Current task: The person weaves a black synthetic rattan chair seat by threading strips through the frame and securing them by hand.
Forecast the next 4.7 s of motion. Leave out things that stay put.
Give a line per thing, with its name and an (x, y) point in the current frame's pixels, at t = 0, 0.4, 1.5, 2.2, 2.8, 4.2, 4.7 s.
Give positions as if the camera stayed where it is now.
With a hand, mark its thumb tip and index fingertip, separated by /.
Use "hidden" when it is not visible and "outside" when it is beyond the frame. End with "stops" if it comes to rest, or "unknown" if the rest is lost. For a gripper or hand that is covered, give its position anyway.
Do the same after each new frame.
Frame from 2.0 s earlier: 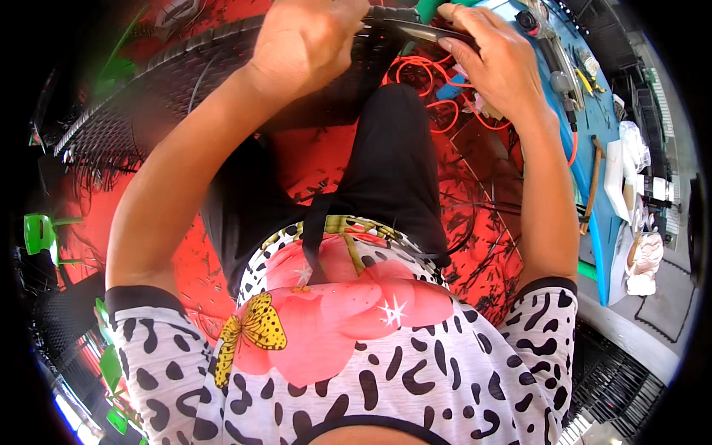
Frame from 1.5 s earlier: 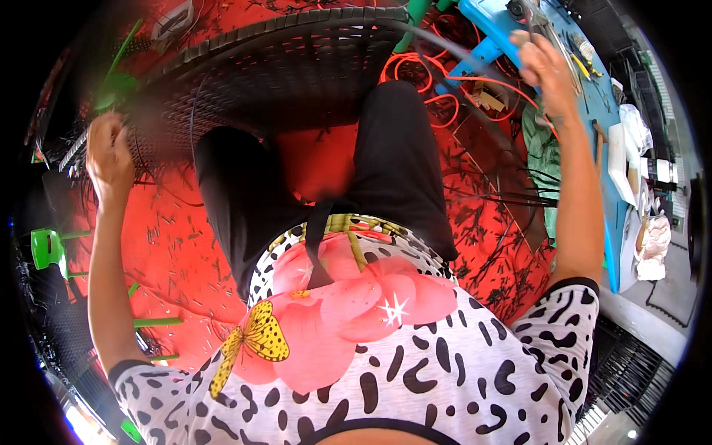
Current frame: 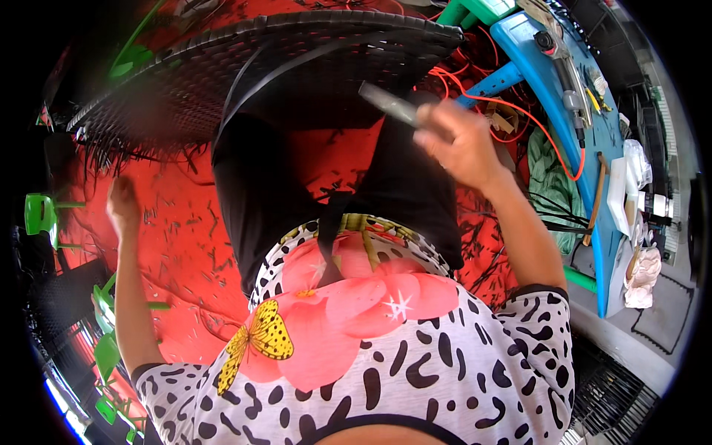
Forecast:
metal weaving tool: (398, 107) (437, 79) (409, 33) (419, 45) (380, 29) (416, 49) (416, 49)
black rattan strip: (291, 63) (347, 39) (347, 39) (347, 39) hidden (227, 96) (339, 156)
black woven rattan chair seat: (267, 72) (256, 77) (229, 85) (257, 86) (267, 90) (259, 79) (259, 79)
left hand: (126, 185)/(124, 180) (306, 45)/(308, 14) (335, 64)/(352, 40) (306, 33)/(300, 5) (302, 32)/(300, 5) (265, 176)/(268, 170) (302, 165)/(301, 163)
right hand: (421, 129)/(424, 110) (462, 114)/(458, 78) (448, 56)/(453, 41) (433, 57)/(438, 43) (406, 45)/(407, 32) (431, 150)/(427, 136) (385, 165)/(382, 150)

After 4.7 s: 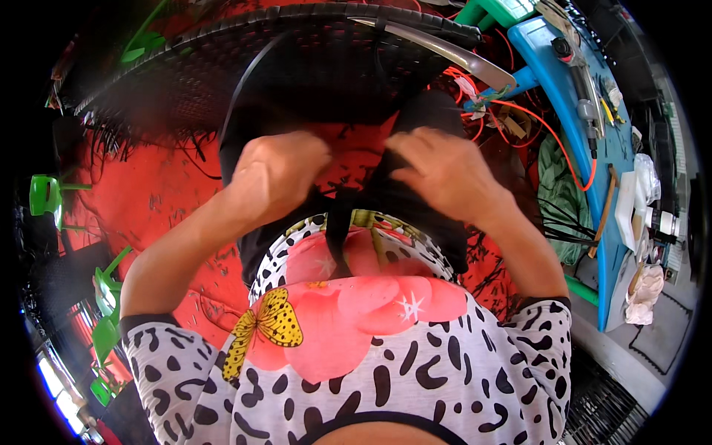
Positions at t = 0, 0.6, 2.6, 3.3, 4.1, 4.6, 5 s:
metal weaving tool: (439, 47) (439, 47) (439, 47) (448, 47) (459, 48) (445, 105) (451, 104)
black rattan strip: (356, 150) (401, 32) (439, 36) (405, 23) (396, 19) (410, 62) (444, 55)
black woven rattan chair seat: (278, 67) (273, 70) (272, 73) (251, 76) (282, 66) (274, 78) (274, 78)
left hand: (318, 156)/(317, 154) (336, 25)/outside (425, 18)/outside (377, 18)/outside (362, 20)/(356, 9) (283, 2)/(274, 1) (150, 50)/(149, 50)
right hand: (402, 163)/(401, 148) (425, 53)/(437, 60) (451, 36)/(454, 30) (433, 35)/(439, 29) (467, 55)/(472, 25) (445, 107)/(438, 98) (485, 134)/(487, 99)

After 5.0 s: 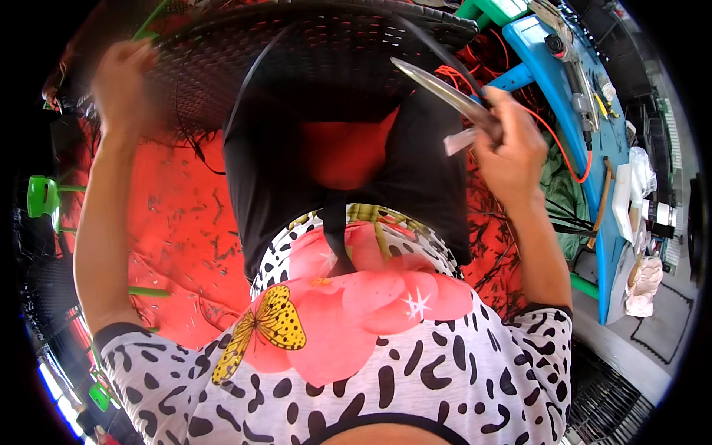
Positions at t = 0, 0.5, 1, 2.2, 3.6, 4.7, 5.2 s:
metal weaving tool: (451, 95) (301, 14) (492, 12) (477, 23) (571, 67) (555, 52) (544, 52)
black rattan strip: (439, 50) (159, 93) (129, 153) (396, 24) (464, 35) (492, 80) (488, 89)
black woven rattan chair seat: (284, 65) (284, 65) (287, 66) (322, 60) (407, 64) (399, 48) (380, 50)
left hand: (145, 45)/(145, 45) (87, 168)/(88, 170) (83, 217)/(87, 217) (359, 29)/outside (409, 24)/(433, 14) (445, 75)/(464, 62) (433, 79)/(464, 68)
right hand: (485, 123)/(487, 89) (330, 15)/outside (475, 15)/(476, 10) (426, 44)/(431, 16) (562, 66)/(560, 62) (592, 69)/(601, 72) (575, 72)/(581, 70)

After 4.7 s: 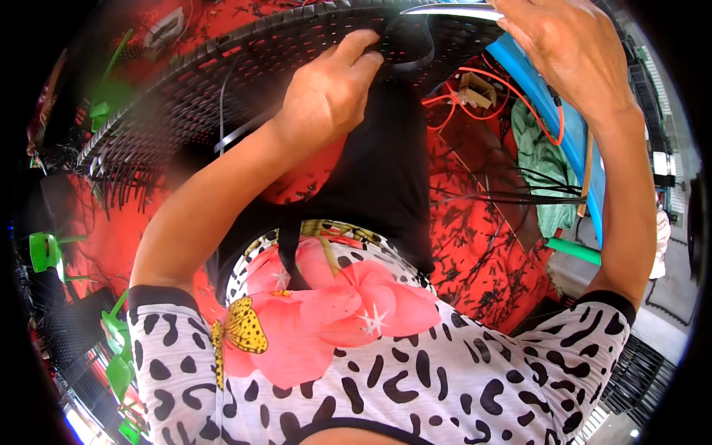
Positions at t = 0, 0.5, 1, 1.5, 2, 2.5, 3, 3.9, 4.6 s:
metal weaving tool: (467, 11) (461, 16) (454, 13) (479, 11) (481, 13) (470, 14) (471, 15) (451, 17) (445, 10)
black rattan strip: (414, 63) (413, 75) (394, 72) (379, 75) (359, 66) (346, 45) (354, 52) (341, 54) (342, 56)
black woven rattan chair seat: (278, 76) (279, 77) (273, 72) (271, 72) (272, 62) (259, 67) (263, 67) (271, 61) (269, 80)
left hand: (362, 74)/(378, 55) (352, 82)/(380, 60) (337, 81)/(362, 60) (320, 90)/(348, 70) (297, 85)/(323, 65) (297, 73)/(313, 65) (297, 92)/(309, 75) (305, 88)/(295, 88) (312, 88)/(305, 80)
right hand: (515, 14)/(528, 15) (502, 26)/(510, 22) (486, 24)/(491, 15) (520, 26)/(526, 17) (505, 27)/(514, 20) (497, 29)/(510, 22) (493, 29)/(504, 19) (482, 29)/(489, 21) (473, 20)/(476, 10)

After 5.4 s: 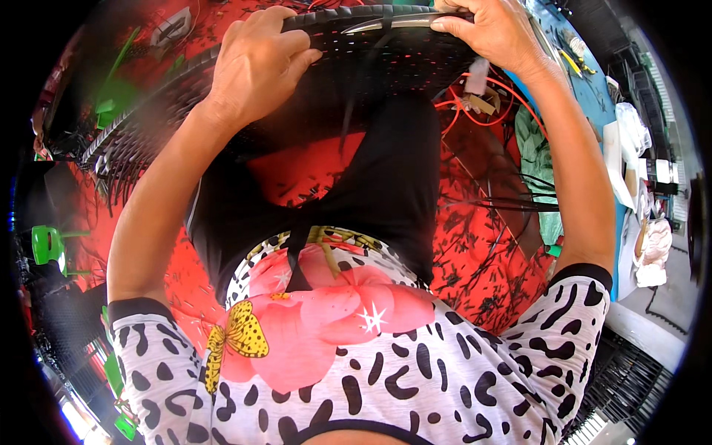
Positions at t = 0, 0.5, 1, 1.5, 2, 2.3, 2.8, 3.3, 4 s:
black rattan strip: (354, 95) (341, 115) (226, 151) (378, 93) (364, 84) (372, 66) (401, 31) (388, 33) (383, 23)
black woven rattan chair seat: (300, 89) (257, 94) (257, 94) (257, 94) (257, 94) (257, 94) (257, 94) (239, 99) (243, 89)
left hand: (306, 53)/(295, 46) (285, 142)/(283, 139) (312, 182)/(316, 174) (326, 183)/(326, 174) (341, 157)/(333, 158) (348, 120)/(342, 118) (327, 87)/(331, 48) (326, 43)/(337, 1) (351, 35)/(352, 15)
right hand: (440, 25)/(450, 10) (396, 102)/(389, 93) (431, 144)/(417, 138) (424, 146)/(414, 140) (368, 152)/(363, 139) (384, 90)/(394, 87) (421, 26)/(432, 31) (411, 25)/(410, 12) (399, 20)/(403, 8)

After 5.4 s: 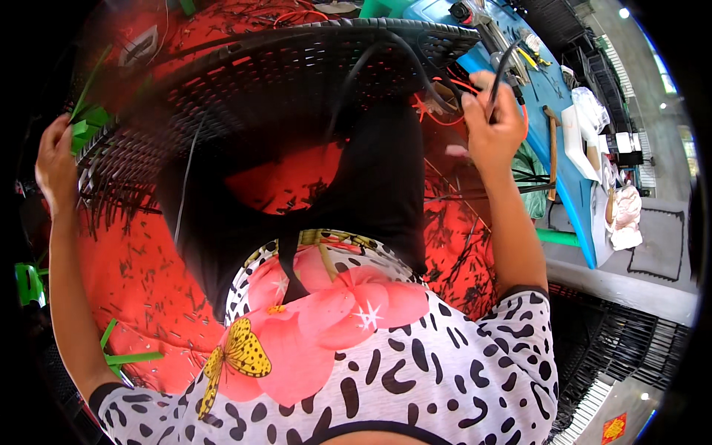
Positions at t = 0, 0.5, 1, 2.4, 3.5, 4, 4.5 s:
metal weaving tool: (500, 75) (440, 30) (427, 31) (405, 53) (361, 35) (346, 38) (346, 38)
black rattan strip: (409, 53) (137, 105) (228, 183) (311, 110) (311, 110) (311, 110) (349, 43)
black woven rattan chair seat: (273, 83) (273, 85) (255, 92) (258, 94) (260, 97) stops
left hand: (63, 126)/(66, 118) (67, 238)/(69, 240) (160, 284)/(161, 286) (130, 207)/(131, 198) (234, 75)/(230, 71) (248, 93)/(252, 84) (279, 67)/(278, 39)
right hand: (466, 92)/(472, 75) (442, 53)/(438, 45) (452, 42)/(453, 18) (428, 68)/(441, 56) (395, 43)/(409, 26) (347, 75)/(355, 36) (369, 45)/(375, 44)

